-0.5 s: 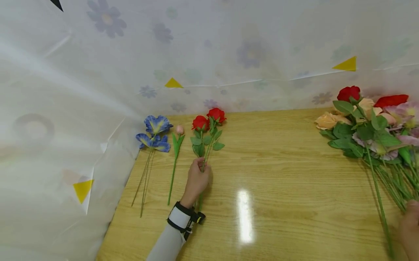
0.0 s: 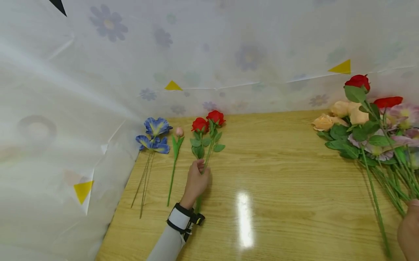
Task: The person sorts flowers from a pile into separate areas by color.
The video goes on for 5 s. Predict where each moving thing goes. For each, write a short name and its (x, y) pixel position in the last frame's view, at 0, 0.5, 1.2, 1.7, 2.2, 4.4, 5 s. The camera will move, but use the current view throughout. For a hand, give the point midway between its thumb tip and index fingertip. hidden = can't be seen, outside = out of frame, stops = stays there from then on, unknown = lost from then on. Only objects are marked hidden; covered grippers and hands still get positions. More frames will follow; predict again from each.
red rose: (383, 132) (395, 122) (306, 116) (248, 122) (243, 123) (207, 133) (204, 139)
left hand: (208, 164) (210, 161) (240, 162) (271, 171) (271, 175) (209, 157) (205, 160)
right hand: outside (395, 195) (317, 191) (277, 198) (270, 201) unknown

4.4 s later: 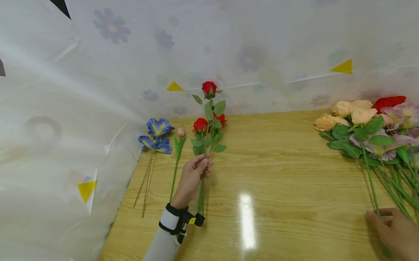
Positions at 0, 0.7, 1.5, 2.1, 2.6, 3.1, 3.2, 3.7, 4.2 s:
red rose: (208, 133) (205, 139) (205, 147) stops
peach rose: (365, 154) (368, 155) (376, 141) (373, 139) (372, 139) (354, 141) (346, 142) (298, 139) (269, 142)
left hand: (210, 157) (206, 160) (207, 165) (205, 165) (210, 162) (242, 167) (249, 169) (278, 178) (290, 187)

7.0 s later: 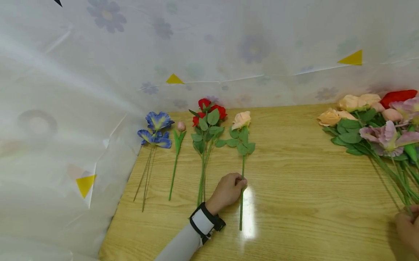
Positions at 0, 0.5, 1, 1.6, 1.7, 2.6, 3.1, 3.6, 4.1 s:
peach rose: (376, 141) (384, 139) (388, 137) (399, 129) (402, 126) (312, 118) (269, 126) (256, 128) (257, 130)
left hand: (248, 182) (248, 180) (248, 181) (249, 180) (249, 180) (265, 176) (282, 182) (288, 185) (285, 186)

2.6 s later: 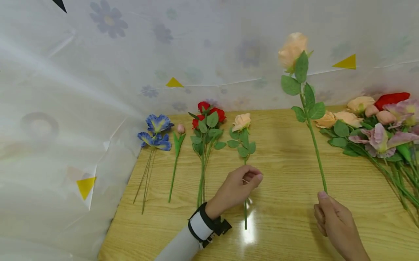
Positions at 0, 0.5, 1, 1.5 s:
peach rose: (308, 120) (267, 127) (254, 129) (255, 131)
left hand: (264, 177) (280, 183) (286, 185) (283, 186)
right hand: (327, 209) (298, 211) (287, 212) (281, 211)

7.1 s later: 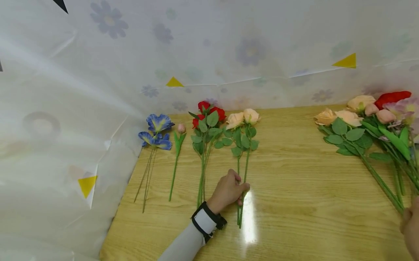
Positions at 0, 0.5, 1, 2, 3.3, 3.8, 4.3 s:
pink-purple iris: (411, 138) (370, 141) (298, 142) (273, 147) (270, 158) (272, 161) (273, 162)
peach rose: (359, 148) (359, 148) (359, 148) (359, 148) (359, 148) (371, 145) (380, 142)
left hand: (247, 183) (258, 178) (285, 179) (288, 180) (278, 183) (279, 185) (278, 187)
right hand: (416, 205) (363, 196) (311, 197) (298, 194) unknown

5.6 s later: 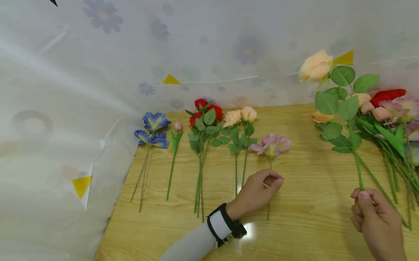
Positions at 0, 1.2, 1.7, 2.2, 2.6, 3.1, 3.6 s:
peach rose: (349, 127) (260, 128) (259, 126) (255, 124) (250, 131) (246, 138) (242, 146)
left hand: (284, 180) (293, 186) (279, 179) (265, 174) (260, 175) (254, 176) (249, 181)
right hand: (359, 195) (291, 202) (312, 197) (372, 197) (385, 195) (383, 204) (395, 200)

